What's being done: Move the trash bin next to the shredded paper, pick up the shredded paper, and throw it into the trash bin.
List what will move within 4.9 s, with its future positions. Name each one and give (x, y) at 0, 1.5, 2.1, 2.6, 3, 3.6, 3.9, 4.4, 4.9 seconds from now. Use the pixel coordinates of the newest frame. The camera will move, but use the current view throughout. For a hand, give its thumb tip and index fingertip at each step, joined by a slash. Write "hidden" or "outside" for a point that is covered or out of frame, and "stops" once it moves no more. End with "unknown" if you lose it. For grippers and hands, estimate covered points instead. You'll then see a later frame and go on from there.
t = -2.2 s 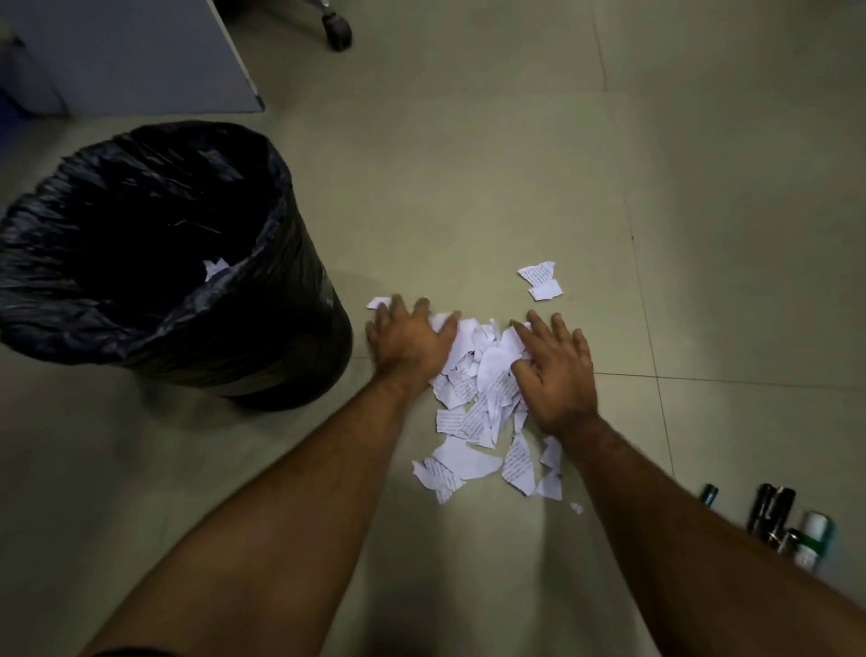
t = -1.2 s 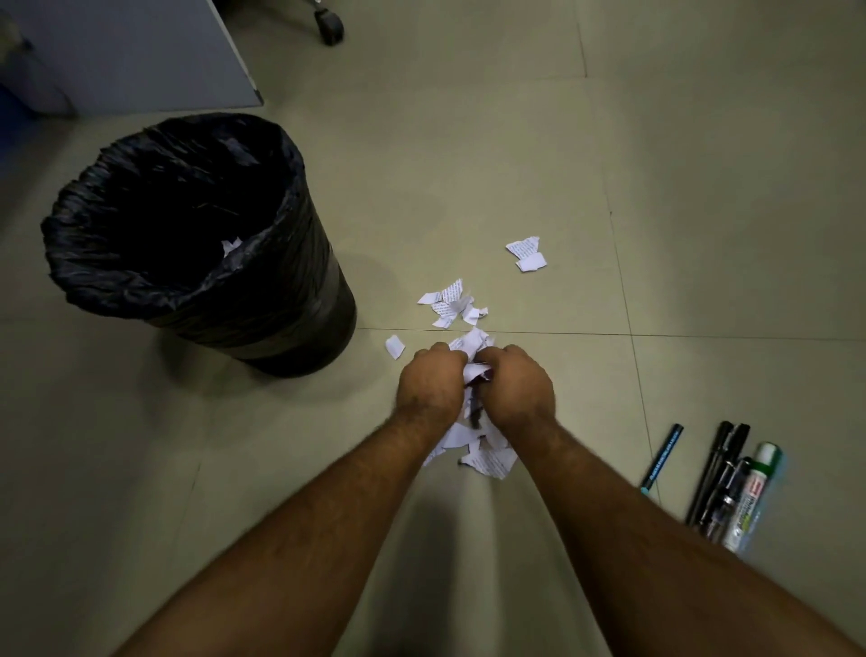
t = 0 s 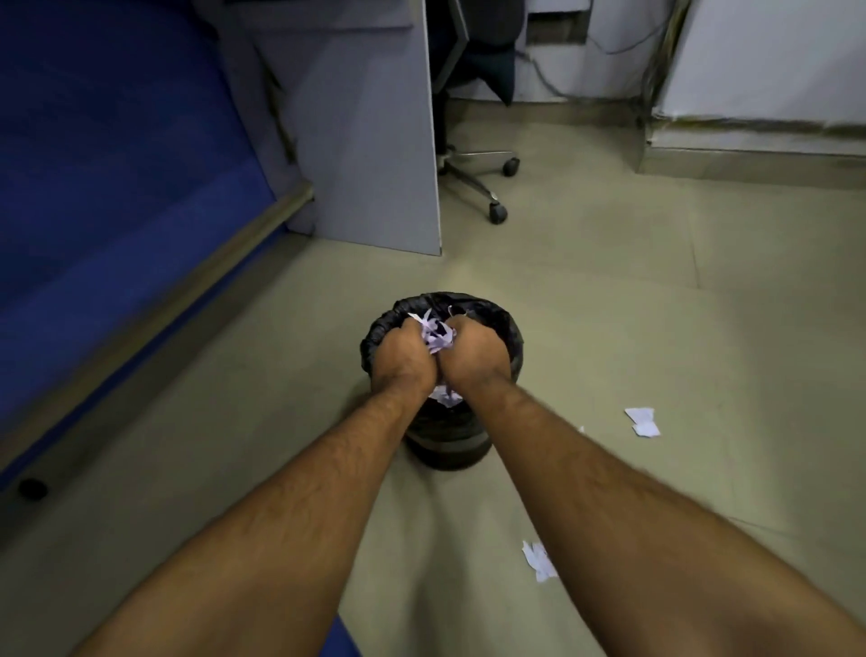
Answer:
bunch of torn paper scraps: (436, 339) (442, 381) (442, 381) (442, 381) (442, 381) hidden hidden hidden hidden
bunch of torn paper scraps: hidden (608, 558) (596, 534) (594, 555) (600, 512) (473, 359) (463, 385) (463, 385) hidden
left hand: (422, 336)/(424, 343) (598, 585)/(585, 544) (581, 574)/(582, 506) (578, 570)/(568, 542) (567, 493)/(577, 483) (459, 342)/(469, 336) (447, 352)/(457, 339) (593, 434)/(601, 421) (569, 464)/(587, 431)
right hand: (440, 341)/(442, 340) (609, 592)/(621, 560) (596, 545)/(598, 521) (608, 548)/(599, 540) (613, 506)/(614, 503) (492, 347)/(488, 342) (487, 355)/(487, 341) (636, 440)/(629, 431) (585, 505)/(598, 453)

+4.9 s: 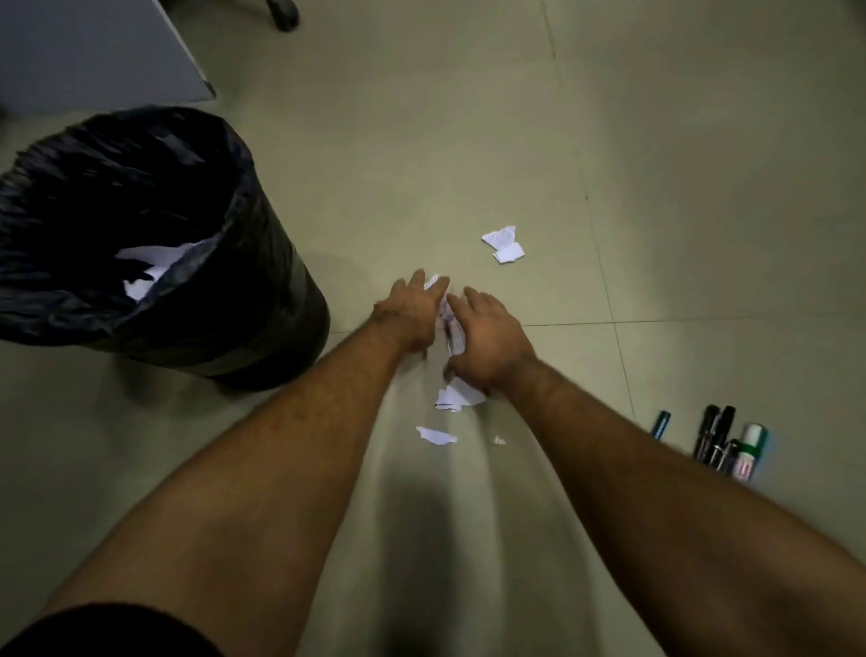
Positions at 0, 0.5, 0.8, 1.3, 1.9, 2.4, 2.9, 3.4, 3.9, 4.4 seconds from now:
bunch of torn paper scraps: (444, 309) (438, 380) (465, 414) (456, 409) (459, 376) (178, 136) (112, 264) (112, 264) hidden hidden
bunch of torn paper scraps: (503, 244) (503, 244) (503, 244) (503, 244) (503, 244) (503, 244) (503, 244) (503, 244) (506, 242) (457, 339)
left hand: (425, 325)/(440, 277) (452, 448)/(432, 348) (453, 440)/(451, 381) (462, 403)/(447, 396) (426, 376)/(426, 379) (109, 129)/(131, 136) (94, 221)/(117, 187) (424, 238)/(435, 225) (497, 281)/(502, 244) (457, 396)/(466, 375)
right hand: (446, 367)/(453, 300) (461, 428)/(462, 348) (474, 443)/(467, 382) (465, 421)/(459, 414) (467, 388)/(474, 398) (178, 141)/(200, 160) (127, 215)/(116, 159) (460, 243)/(464, 226) (497, 359)/(542, 322) (494, 377)/(517, 325)

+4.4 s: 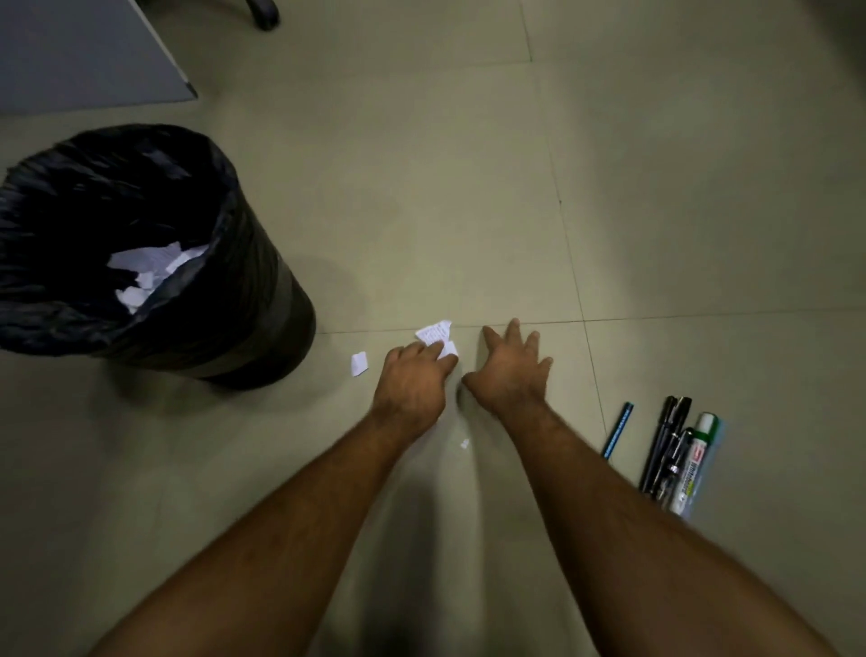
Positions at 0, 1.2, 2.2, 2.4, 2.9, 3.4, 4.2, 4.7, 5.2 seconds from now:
trash bin with black liner: (156, 257) (156, 257) (156, 257) (156, 257) (156, 257) (156, 257) (156, 257) (156, 257) (114, 281)
bunch of torn paper scraps: (437, 339) (457, 380) (476, 411) (473, 416) (478, 415) (458, 421) (122, 188) (58, 289) (58, 289)
left hand: (437, 393)/(445, 373) (457, 426)/(428, 377) (456, 426)/(456, 418) (459, 422)/(455, 422) (444, 416)/(448, 404) (443, 420)/(448, 409) (96, 192)/(102, 181) (10, 288)/(33, 249) (10, 321)/(19, 333)
right hand: (471, 374)/(493, 325) (463, 400)/(456, 365) (473, 415)/(483, 395) (472, 409)/(484, 412) (487, 402)/(499, 408) (475, 420)/(475, 419) (143, 181)/(163, 206) (115, 268)/(113, 218) (130, 290)/(169, 257)

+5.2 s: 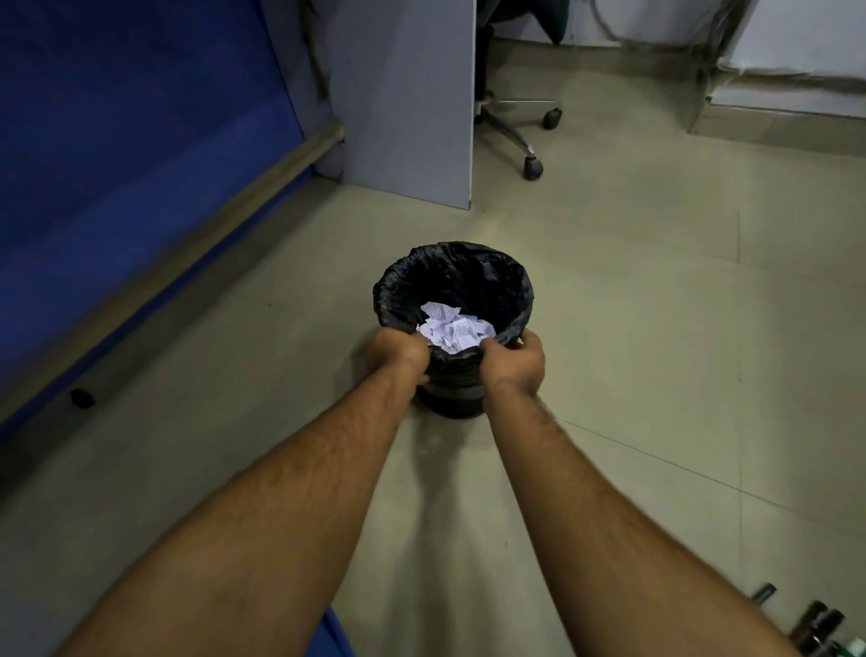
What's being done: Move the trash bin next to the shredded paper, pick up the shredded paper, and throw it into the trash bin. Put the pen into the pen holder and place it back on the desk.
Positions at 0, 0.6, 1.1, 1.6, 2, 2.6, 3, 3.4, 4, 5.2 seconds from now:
trash bin with black liner: (453, 325) (320, 313) (300, 283) (300, 283) (300, 283) (300, 283) (300, 283) (300, 283) (300, 283) hidden
black mesh pen holder: hidden hidden outside outside outside outside outside (812, 219) outside outside
blue pen with teal cap: (763, 595) (763, 595) (763, 595) (763, 595) (763, 595) (763, 595) (763, 595) (763, 595) (763, 595) outside
left hand: (419, 331)/(408, 335) (304, 330)/(300, 332) (252, 71)/(269, 100) unknown
right hand: (483, 339)/(501, 328) (349, 347)/(349, 321) (358, 39)/(364, 18) unknown

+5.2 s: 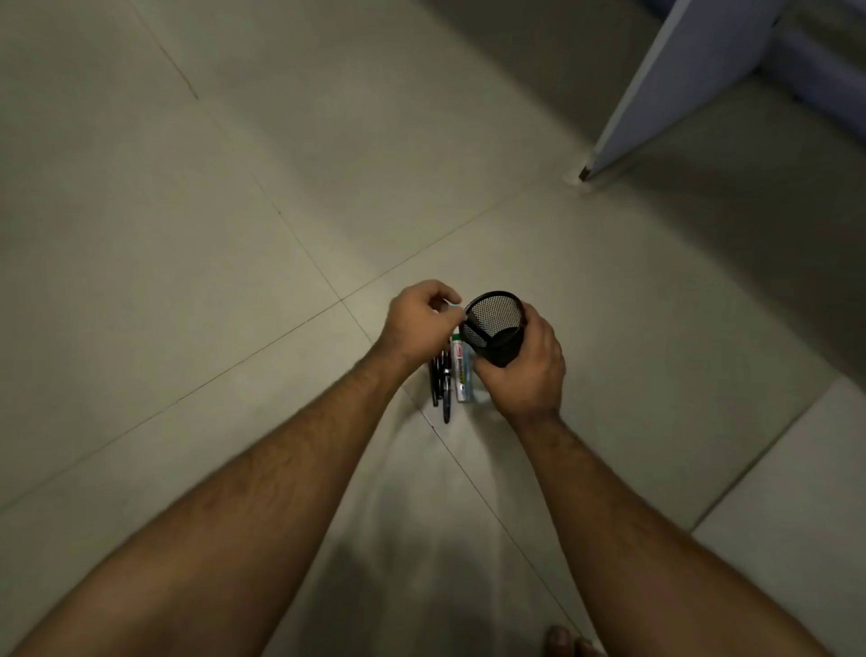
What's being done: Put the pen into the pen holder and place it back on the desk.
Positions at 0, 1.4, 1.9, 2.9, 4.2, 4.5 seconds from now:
black mesh pen holder: (494, 328) (522, 322) (537, 339) (523, 344) (519, 329) (517, 331)
blue pen with teal cap: (471, 326) (507, 296) (548, 308) (541, 320) (534, 297) (531, 301)
white marker with green cap: (460, 366) (499, 313) (529, 318) (525, 314) (524, 293) (522, 296)
light blue pen: (471, 374) (471, 374) (478, 331) (514, 320) (511, 295) (509, 297)
black pen with silver trim: (447, 386) (447, 386) (444, 382) (441, 377) (507, 311) (503, 316)
black pen: (440, 375) (440, 375) (440, 375) (440, 375) (440, 375) (444, 345)
left hand: (457, 313)/(460, 304) (481, 307)/(479, 291) (484, 345)/(470, 345) (447, 365)/(432, 368) (453, 326)/(459, 313) (442, 357)/(429, 356)
right hand: (476, 354)/(521, 309) (490, 344)/(545, 309) (511, 357)/(560, 324) (495, 367)/(542, 329) (490, 350)/(543, 313) (488, 351)/(538, 315)

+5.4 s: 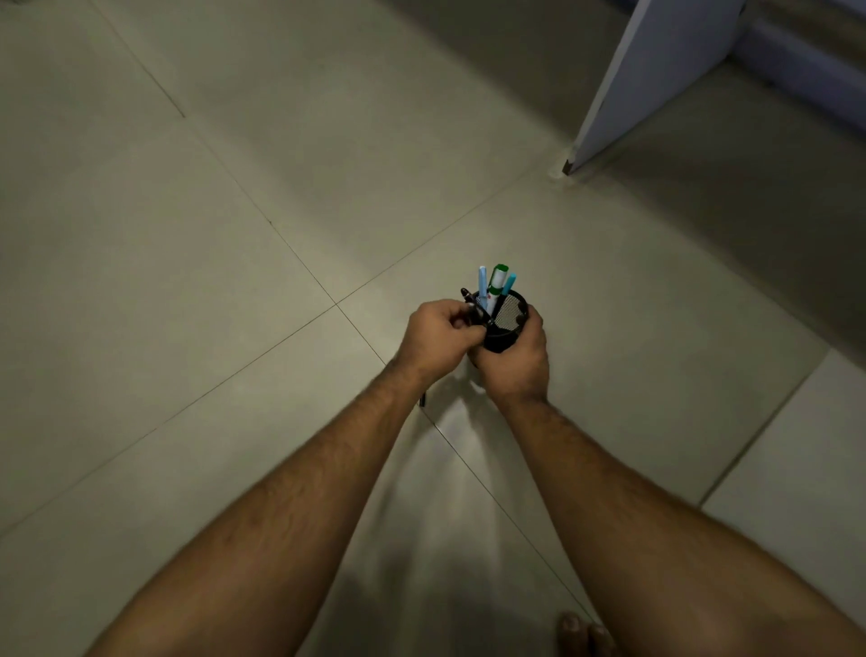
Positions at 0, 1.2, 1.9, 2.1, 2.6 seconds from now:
black mesh pen holder: (499, 320) (424, 288) outside hidden hidden
blue pen with teal cap: (506, 289) (428, 256) outside hidden hidden
white marker with green cap: (497, 284) (417, 253) outside hidden hidden
light blue pen: (483, 287) (402, 255) hidden hidden hidden
black pen: (476, 317) hidden outside hidden hidden
slim black pen: (422, 398) (374, 239) hidden hidden hidden
left hand: (481, 330)/(483, 319) (391, 252)/(386, 253) unknown
right hand: (470, 342)/(513, 307) (400, 316)/(443, 277) outside unknown

